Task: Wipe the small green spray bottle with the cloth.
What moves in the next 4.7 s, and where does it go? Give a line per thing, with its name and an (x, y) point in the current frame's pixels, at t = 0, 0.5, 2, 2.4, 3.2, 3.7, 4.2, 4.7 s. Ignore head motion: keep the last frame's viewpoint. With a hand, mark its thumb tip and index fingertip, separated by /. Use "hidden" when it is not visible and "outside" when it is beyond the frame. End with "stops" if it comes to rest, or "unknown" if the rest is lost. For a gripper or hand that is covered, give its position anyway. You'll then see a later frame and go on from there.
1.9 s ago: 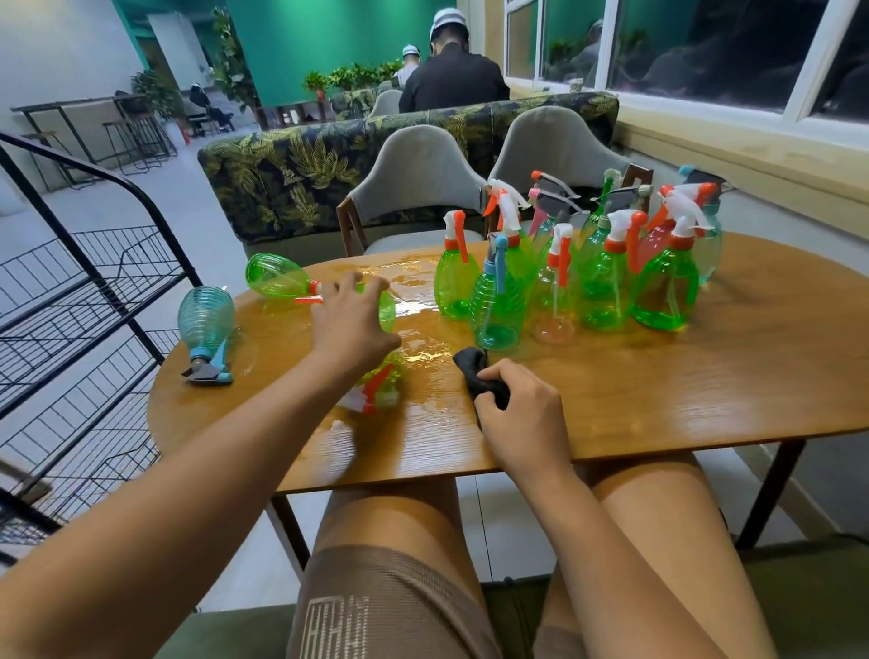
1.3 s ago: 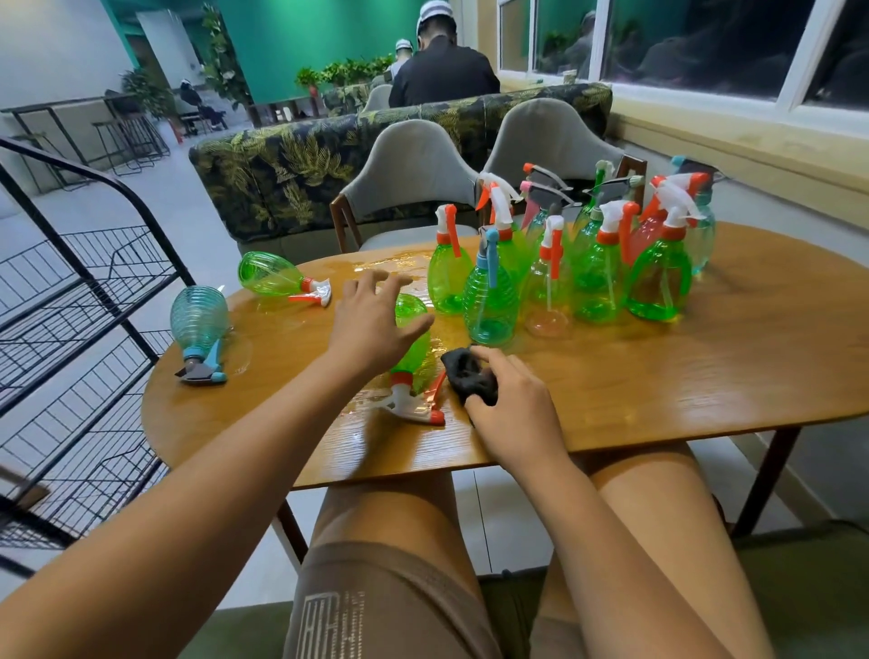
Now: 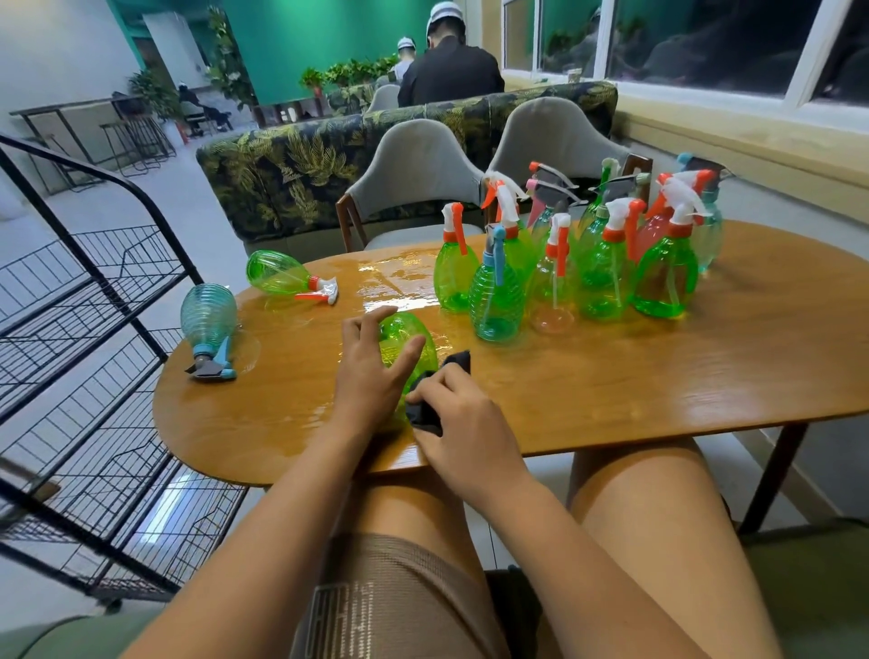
black cloth: (439, 389) (469, 394) (534, 378) (534, 378) (508, 364) (505, 379) (456, 389) (425, 416)
left hand: (418, 337)/(394, 311) (420, 339)/(393, 309) (398, 327)/(376, 315) (406, 331)/(370, 317) (399, 339)/(389, 309) (411, 341)/(396, 308) (439, 356)/(406, 311) (422, 339)/(406, 316)
right hand: (414, 427)/(412, 405) (468, 408)/(467, 399) (448, 398)/(453, 382) (411, 409)/(431, 391) (518, 383)/(525, 336) (523, 379)/(512, 343) (465, 391)/(457, 369) (429, 427)/(422, 403)

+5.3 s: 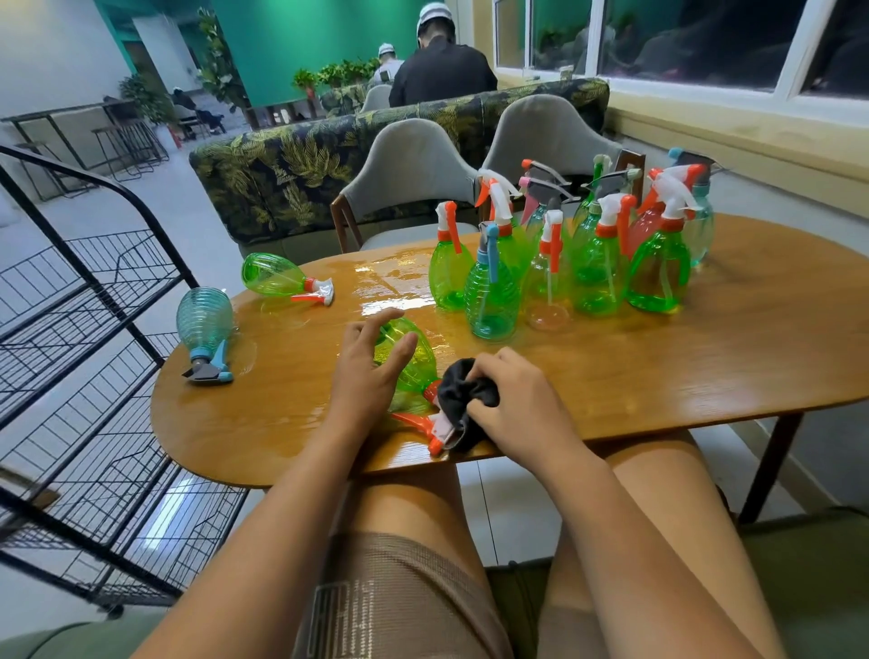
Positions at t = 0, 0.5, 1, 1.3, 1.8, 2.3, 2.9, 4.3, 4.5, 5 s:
small green spray bottle: (414, 368) (412, 357) (414, 369) (414, 365) (409, 362) (398, 352) (421, 346) (445, 351) (443, 350) (433, 348)
black cloth: (463, 399) (417, 418) (464, 393) (466, 390) (461, 391) (461, 398) (469, 396) (481, 358) (478, 368) (471, 393)
left hand: (412, 337)/(403, 313) (414, 338)/(403, 312) (415, 338)/(402, 310) (418, 340)/(406, 306) (391, 387)/(436, 335) (397, 384)/(413, 316) (431, 354)/(408, 320) (459, 373)/(443, 341) (451, 369)/(433, 341) (439, 354)/(415, 325)
right hand: (474, 402)/(470, 385) (427, 421)/(418, 399) (489, 386)/(462, 371) (483, 385)/(464, 364) (475, 384)/(462, 368) (482, 384)/(465, 362) (486, 388)/(484, 371) (473, 359)/(484, 339) (476, 366)/(481, 349) (469, 397)/(477, 383)

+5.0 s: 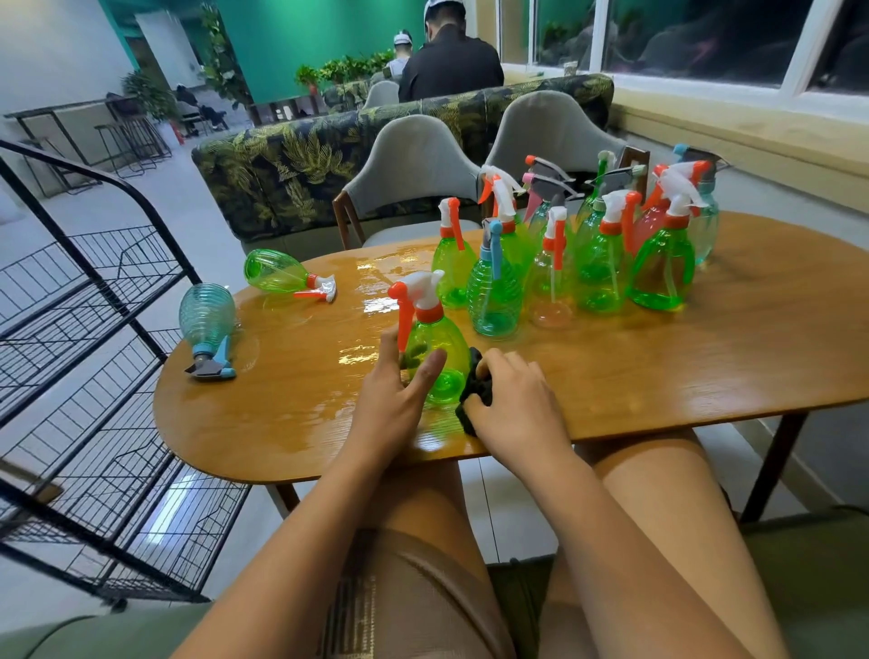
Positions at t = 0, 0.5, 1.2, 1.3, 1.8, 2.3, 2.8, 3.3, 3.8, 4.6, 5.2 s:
black cloth: (474, 390) (479, 335) (480, 385) (484, 389) (475, 341) (481, 361) (488, 376) (481, 339) (484, 371) (477, 337) (485, 371)
left hand: (442, 351)/(418, 322) (452, 361)/(440, 321) (445, 355)/(420, 319) (447, 358)/(422, 318) (458, 363)/(433, 316) (448, 359)/(428, 318) (452, 361)/(426, 325) (458, 365)/(437, 316) (445, 358)/(422, 317) (457, 370)/(434, 318) (450, 363)/(422, 319)
right hand: (472, 394)/(480, 380) (482, 346)/(474, 318) (487, 388)/(474, 365) (490, 386)/(475, 361) (473, 347)/(473, 312) (486, 370)/(479, 346) (487, 385)/(475, 365) (483, 351)/(481, 318) (481, 388)/(478, 373) (479, 352)/(478, 315) (483, 388)/(481, 361)

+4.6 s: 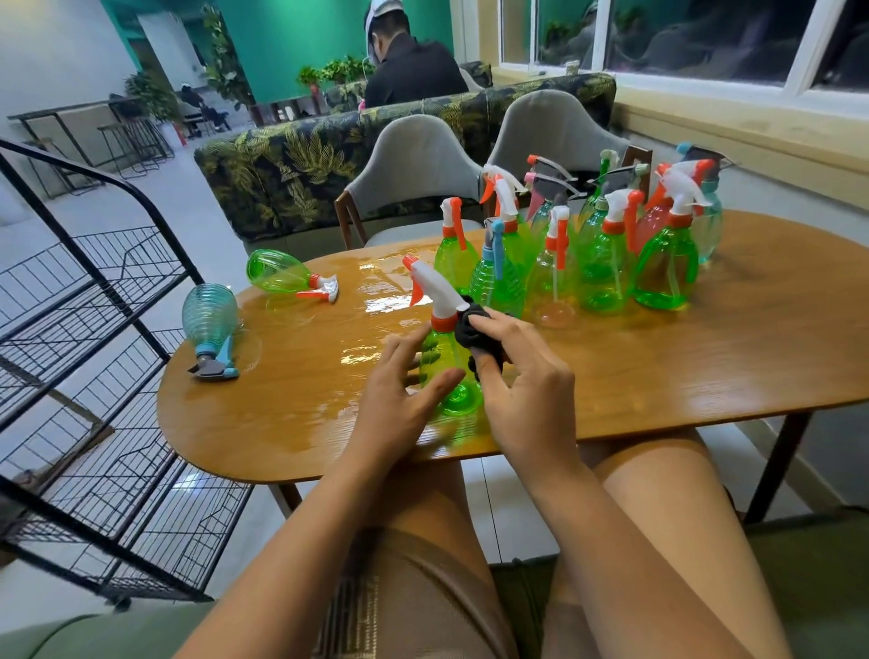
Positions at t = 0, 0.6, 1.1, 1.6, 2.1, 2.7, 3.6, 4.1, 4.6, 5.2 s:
black cloth: (479, 337) (488, 371) (482, 340) (483, 345) (486, 369) (479, 331) (481, 342) (481, 341) (482, 369) (476, 340)
right hand: (481, 352)/(480, 315) (485, 387)/(483, 361) (486, 359)/(485, 322) (495, 370)/(486, 348) (496, 384)/(484, 367) (475, 349)/(478, 332) (487, 363)/(482, 340) (487, 365)/(481, 346) (487, 390)/(482, 377) (486, 351)/(479, 323)

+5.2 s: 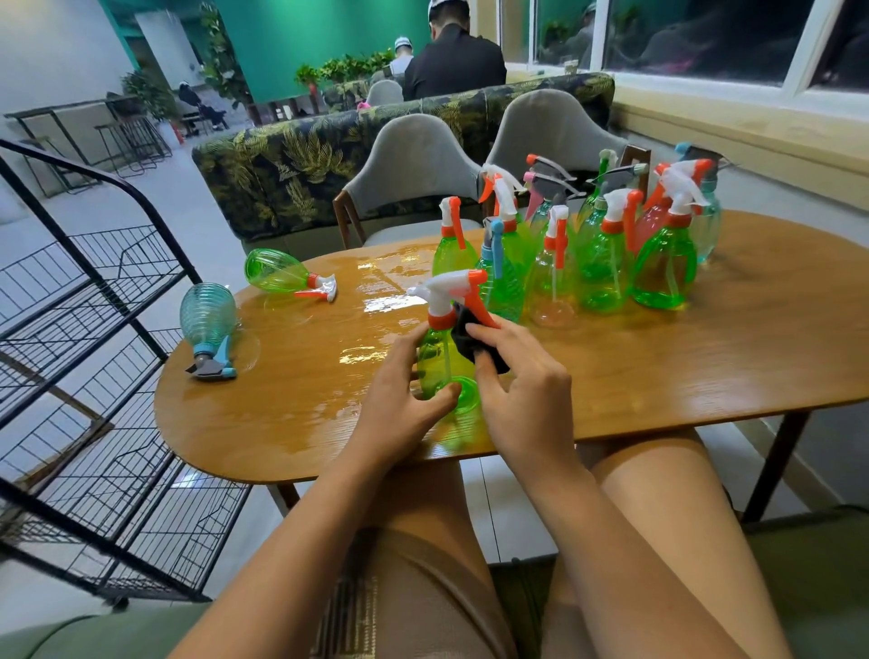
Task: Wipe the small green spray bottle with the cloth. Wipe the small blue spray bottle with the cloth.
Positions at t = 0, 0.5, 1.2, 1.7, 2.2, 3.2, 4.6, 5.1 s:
small green spray bottle: (445, 355) (440, 351) (429, 349) (448, 354) (449, 350) (429, 295) (439, 284) (439, 284)
black cloth: (475, 340) (474, 358) (472, 374) (469, 331) (491, 353) (476, 363) (456, 368) (458, 369)
small blue spray bottle: (208, 327) (208, 327) (208, 327) (208, 327) (208, 327) (208, 327) (203, 322) (279, 325)
left hand: (459, 385)/(438, 325) (465, 378)/(424, 326) (449, 363)/(412, 321) (450, 378)/(434, 318) (461, 374)/(432, 320) (442, 309)/(411, 273) (254, 345)/(187, 319) (313, 354)/(264, 307)
right hand: (485, 351)/(478, 323) (474, 374)/(470, 363) (474, 390)/(467, 381) (484, 355)/(470, 325) (497, 372)/(490, 364) (491, 376)/(475, 360) (474, 382)/(457, 365) (475, 380)/(456, 364)

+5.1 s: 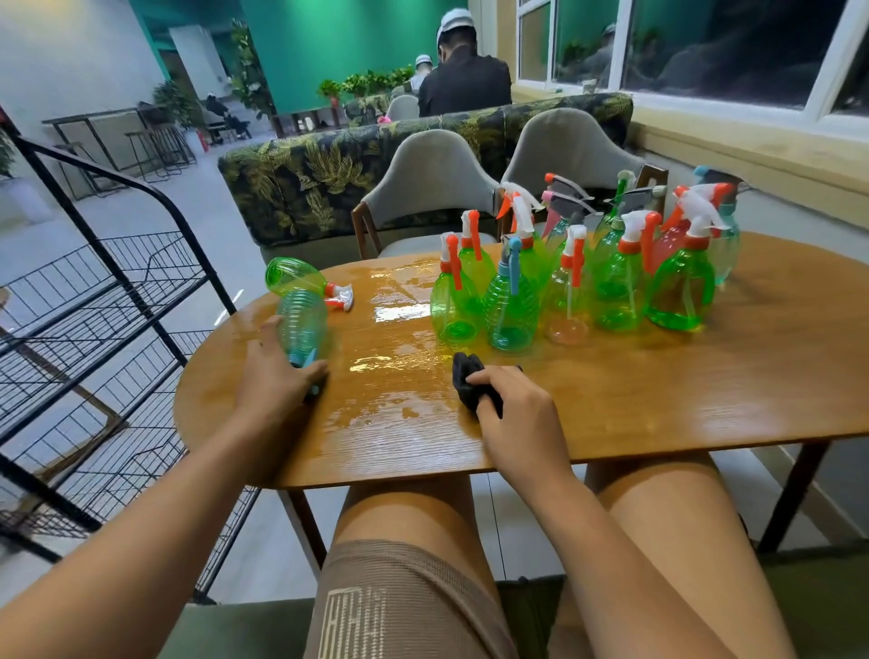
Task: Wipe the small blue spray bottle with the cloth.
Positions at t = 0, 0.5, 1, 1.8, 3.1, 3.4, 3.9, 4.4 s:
black cloth: (472, 383) (471, 384) (467, 389) (444, 397) (463, 400) (505, 385) (543, 384) (543, 384)
small blue spray bottle: (301, 334) (404, 356) (411, 358) (417, 355) (416, 366) (415, 365) (406, 365) (402, 362)
left hand: (330, 363)/(284, 315) (438, 390)/(388, 334) (406, 334)/(384, 290) (437, 356)/(409, 307) (435, 360)/(403, 311) (433, 360)/(401, 311) (422, 358)/(387, 316) (406, 355)/(368, 325)
right hand: (489, 395)/(471, 378) (487, 396)/(470, 380) (473, 402)/(472, 359) (474, 405)/(447, 365) (491, 403)/(479, 398) (535, 398)/(515, 374) (436, 397)/(463, 373) (455, 400)/(463, 373)

